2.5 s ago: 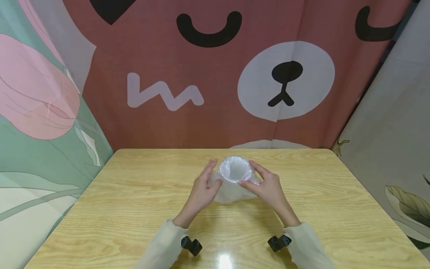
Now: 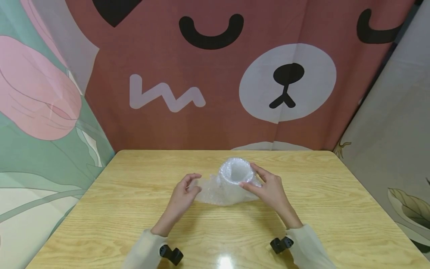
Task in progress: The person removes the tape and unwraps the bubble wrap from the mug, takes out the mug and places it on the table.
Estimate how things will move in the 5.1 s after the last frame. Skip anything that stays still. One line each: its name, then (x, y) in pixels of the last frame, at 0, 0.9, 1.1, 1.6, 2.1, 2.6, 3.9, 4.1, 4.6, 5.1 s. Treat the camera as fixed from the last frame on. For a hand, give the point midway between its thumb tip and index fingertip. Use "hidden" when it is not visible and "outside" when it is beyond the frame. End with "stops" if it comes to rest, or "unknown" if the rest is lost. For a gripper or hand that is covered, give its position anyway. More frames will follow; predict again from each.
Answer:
left hand: (202, 182) (192, 182) (190, 183) (186, 189) (184, 194) (182, 197) (184, 198) (183, 194) (185, 190) (196, 183)

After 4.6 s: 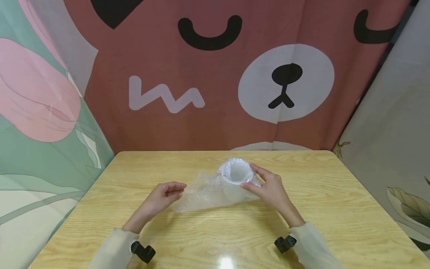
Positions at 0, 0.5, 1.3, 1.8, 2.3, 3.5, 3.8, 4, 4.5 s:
left hand: (185, 190) (195, 183) (208, 173) (214, 171) (218, 171) (223, 169) (222, 168) stops

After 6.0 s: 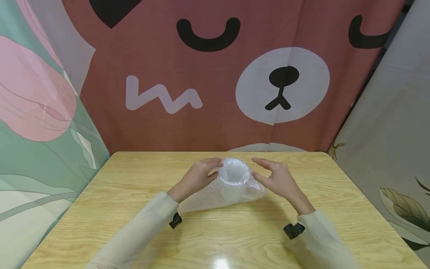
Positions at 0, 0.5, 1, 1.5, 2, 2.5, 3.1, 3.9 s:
right hand: (254, 167) (253, 175) (251, 176) (251, 174) (251, 172) (251, 170) (250, 173) (249, 175)

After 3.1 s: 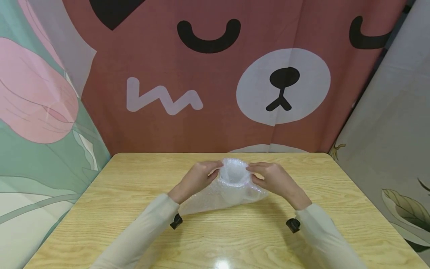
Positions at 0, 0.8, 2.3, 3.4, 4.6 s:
left hand: (223, 168) (224, 170) (221, 162) (218, 164) (227, 188)

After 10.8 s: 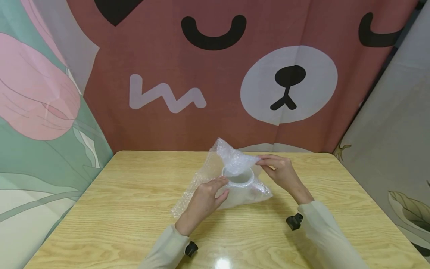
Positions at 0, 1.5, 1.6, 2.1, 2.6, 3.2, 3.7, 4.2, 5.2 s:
clear bubble wrap sheet: (229, 176) (231, 168) stops
right hand: (260, 164) (262, 160) (262, 159) (264, 157) (266, 154) (266, 152) (264, 154) (262, 158) (260, 165)

